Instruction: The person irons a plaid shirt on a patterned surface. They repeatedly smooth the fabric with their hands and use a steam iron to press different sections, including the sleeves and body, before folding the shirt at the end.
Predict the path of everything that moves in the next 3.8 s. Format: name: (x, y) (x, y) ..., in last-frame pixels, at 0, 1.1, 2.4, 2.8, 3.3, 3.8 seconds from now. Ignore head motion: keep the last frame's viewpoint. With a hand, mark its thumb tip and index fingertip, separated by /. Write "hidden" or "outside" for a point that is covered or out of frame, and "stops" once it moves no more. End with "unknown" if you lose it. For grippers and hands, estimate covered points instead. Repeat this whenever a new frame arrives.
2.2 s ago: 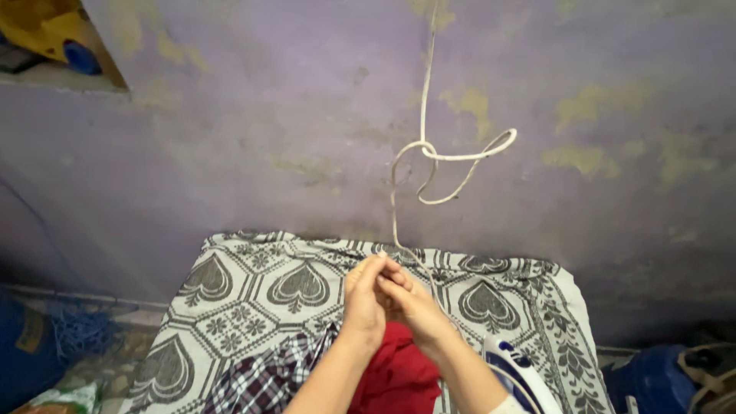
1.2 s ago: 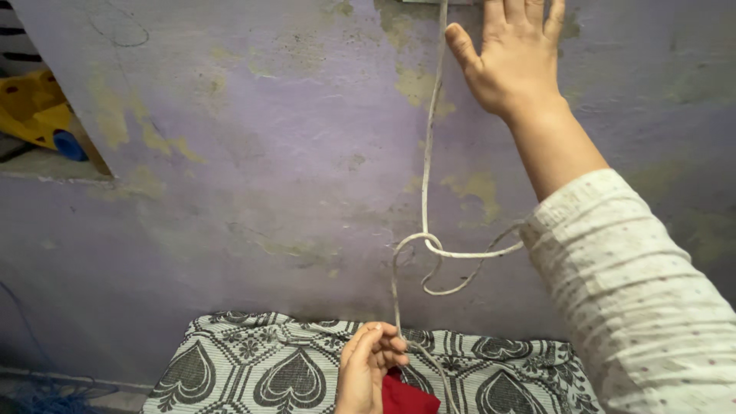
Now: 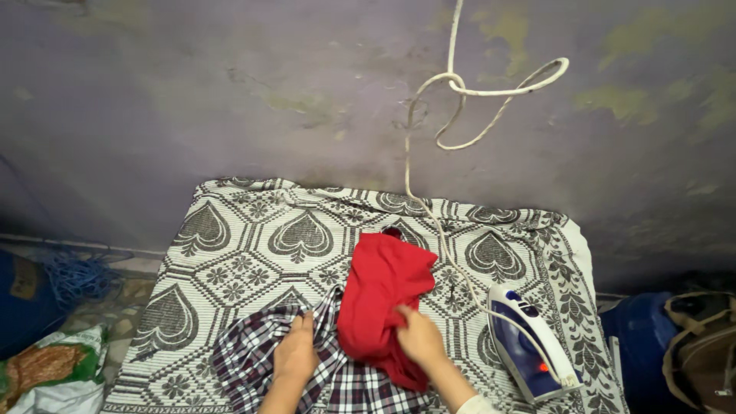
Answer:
plaid garment: (297, 362) (398, 330) (456, 313) (445, 343) (524, 320) (372, 281)
red garment: (385, 299) (286, 221) stops
white and blue steam iron: (530, 343) (525, 344) (525, 274) stops
left hand: (307, 350)/(307, 310) (355, 329)/(365, 312) (367, 334)/(373, 312) (364, 346)/(360, 308) (308, 250)/(299, 236) (309, 299)/(294, 293)
right hand: (402, 326)/(399, 303) (524, 349)/(555, 319) (441, 339)/(449, 320) (410, 348)/(417, 342) (513, 280)/(516, 272) (466, 338)/(490, 321)

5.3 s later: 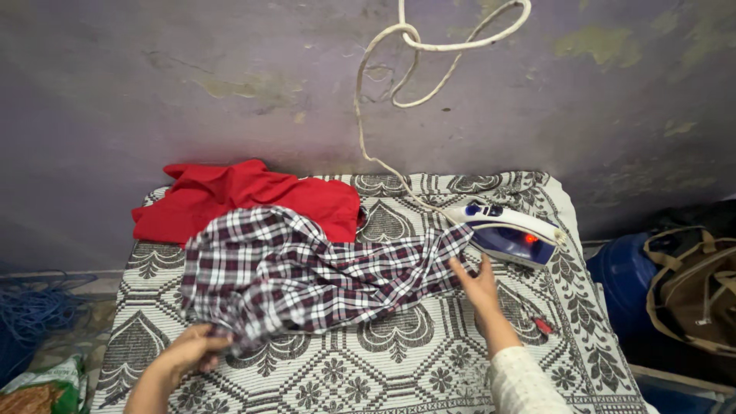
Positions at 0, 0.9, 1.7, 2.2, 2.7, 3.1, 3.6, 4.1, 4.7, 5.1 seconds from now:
plaid garment: (305, 276) (323, 236) (329, 303) (328, 304) (333, 273) (341, 304) (347, 303) (330, 124) (323, 336) (331, 317)
left hand: (231, 341)/(231, 343) (137, 259)/(132, 254) (213, 332)/(197, 325) (218, 306)/(220, 311) (160, 303)/(154, 296) (200, 340)/(189, 333) (215, 327)/(214, 334) (107, 251)/(101, 241) (202, 365)/(198, 353) (300, 342)/(295, 320)
right hand: (450, 260)/(483, 252) (518, 272)/(508, 291) (502, 315)/(524, 304) (509, 300)/(501, 298) (563, 304)/(556, 307) (524, 329)/(532, 326) (517, 339)/(526, 333) (585, 148)/(585, 135) (520, 330)/(528, 342) (442, 335)/(436, 319)

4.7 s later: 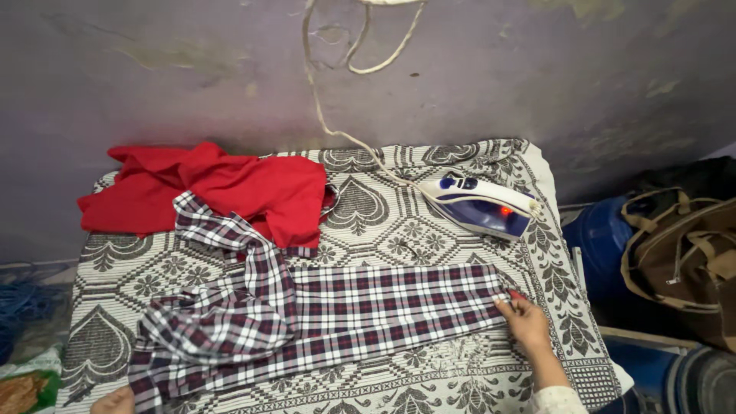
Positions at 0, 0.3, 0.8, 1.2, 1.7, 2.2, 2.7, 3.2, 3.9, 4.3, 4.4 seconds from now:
plaid garment: (293, 316) (300, 297) (300, 297) (300, 297) (300, 297) (302, 304) (286, 285) (299, 281) (294, 282) (295, 284) (291, 302)
left hand: (166, 355)/(163, 343) (263, 326)/(257, 304) (385, 316)/(384, 282) (386, 289)/(383, 256) (357, 315)/(354, 286) (166, 365)/(137, 372) (174, 283)/(193, 271) (170, 345)/(151, 333) (162, 294)/(162, 291) (173, 292)/(168, 284) (148, 334)/(141, 338)
right hand: (492, 297)/(500, 308) (412, 308)/(406, 292) (486, 262)/(500, 240) (419, 305)/(423, 275) (412, 299)/(419, 266) (250, 342)/(241, 316) (175, 327)/(188, 277) (230, 288)/(248, 300) (218, 308)/(236, 317) (206, 348)/(206, 321) (206, 369)/(200, 331)

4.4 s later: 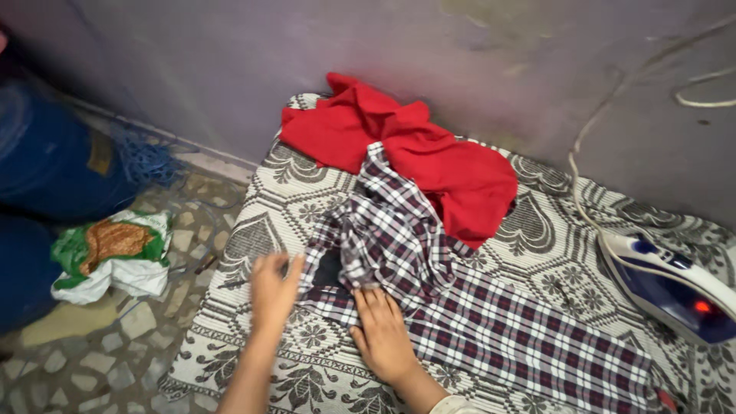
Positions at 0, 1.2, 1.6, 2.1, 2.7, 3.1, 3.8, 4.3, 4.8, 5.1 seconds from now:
plaid garment: (443, 293) (443, 293) (443, 293) (443, 293) (443, 293) (443, 293) (430, 281) (437, 284) stops
white and blue steam iron: (669, 285) (669, 285) (664, 293) (590, 365) (564, 364) (520, 356) (450, 341) (363, 321) (377, 320) (394, 331)
left hand: (303, 262)/(292, 261) (523, 402)/(527, 357) (534, 399)/(538, 357) (501, 373)/(486, 332) (469, 380)/(466, 341) (381, 359)/(369, 322) (294, 280)/(288, 275) (294, 282)/(288, 279) (293, 278)/(287, 276) (290, 278)/(281, 273)
right hand: (351, 326)/(360, 288) (680, 335)/(735, 318) (694, 301)/(717, 283) (644, 345)/(633, 356) (562, 371)/(583, 348) (514, 382)/(525, 355) (422, 355)/(447, 333) (330, 339)/(361, 322) (345, 340)/(374, 325) (369, 351)/(397, 334)

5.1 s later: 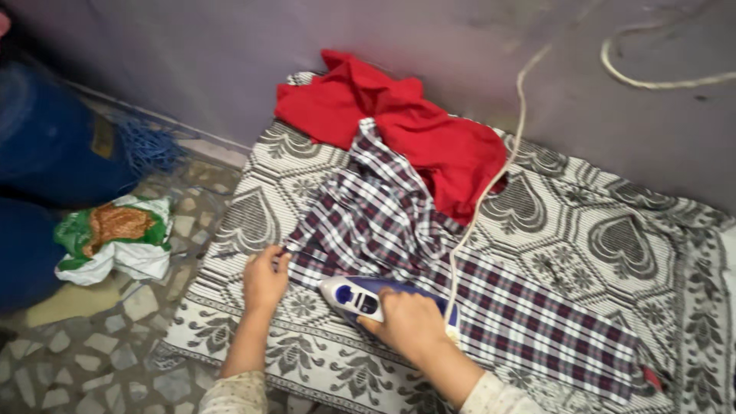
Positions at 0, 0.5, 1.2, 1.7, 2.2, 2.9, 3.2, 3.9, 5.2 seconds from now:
plaid garment: (431, 267) (411, 276) stops
white and blue steam iron: (389, 308) (549, 368) (507, 290) (516, 321) (646, 390) (653, 392) (579, 361) (507, 313) (639, 334)
left hand: (288, 256)/(279, 251) (420, 325)/(402, 289) (438, 345)/(412, 310) (448, 346)/(430, 306) (540, 342)/(531, 297) (531, 338)/(523, 296) (474, 336)/(464, 293) (443, 336)/(431, 297) (553, 349)/(539, 306)
right hand: (362, 323)/(390, 308) (518, 360)/(542, 348) (475, 284)/(499, 278) (492, 315)/(519, 309) (617, 364)/(648, 379) (625, 371)/(645, 377) (556, 354)/(577, 349) (483, 308)/(507, 304) (614, 327)/(635, 324)

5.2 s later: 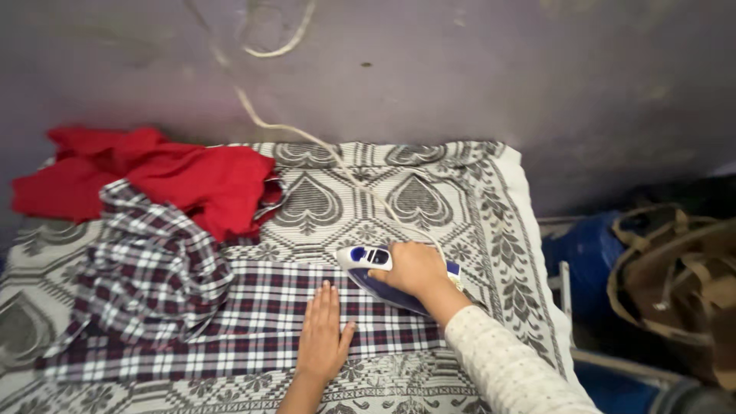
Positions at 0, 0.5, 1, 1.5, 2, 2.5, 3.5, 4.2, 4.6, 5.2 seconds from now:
plaid garment: (224, 308) (213, 314) (209, 325) (173, 325) (222, 321) (220, 317) (238, 312) (193, 319) stops
white and blue steam iron: (397, 275) (329, 324) (237, 271) (240, 295) (178, 264) (187, 274) (179, 266) (201, 270) (348, 294) (394, 305)
left hand: (351, 318)/(329, 285) (165, 252)/(182, 229) (84, 359)/(97, 329) (55, 287)/(28, 285) (85, 301)/(93, 301) (88, 293)/(96, 283) (102, 301)/(102, 291) (30, 287)/(13, 279) (283, 294)/(268, 258) (303, 302)/(283, 270)
right hand: (373, 279)/(397, 266) (307, 346)/(329, 325) (208, 281)/(240, 264) (213, 308)/(242, 289) (153, 278)/(185, 260) (159, 289)/(189, 268) (149, 280)/(180, 258) (173, 281)/(210, 262) (322, 291)/(351, 276) (372, 311)/(398, 297)

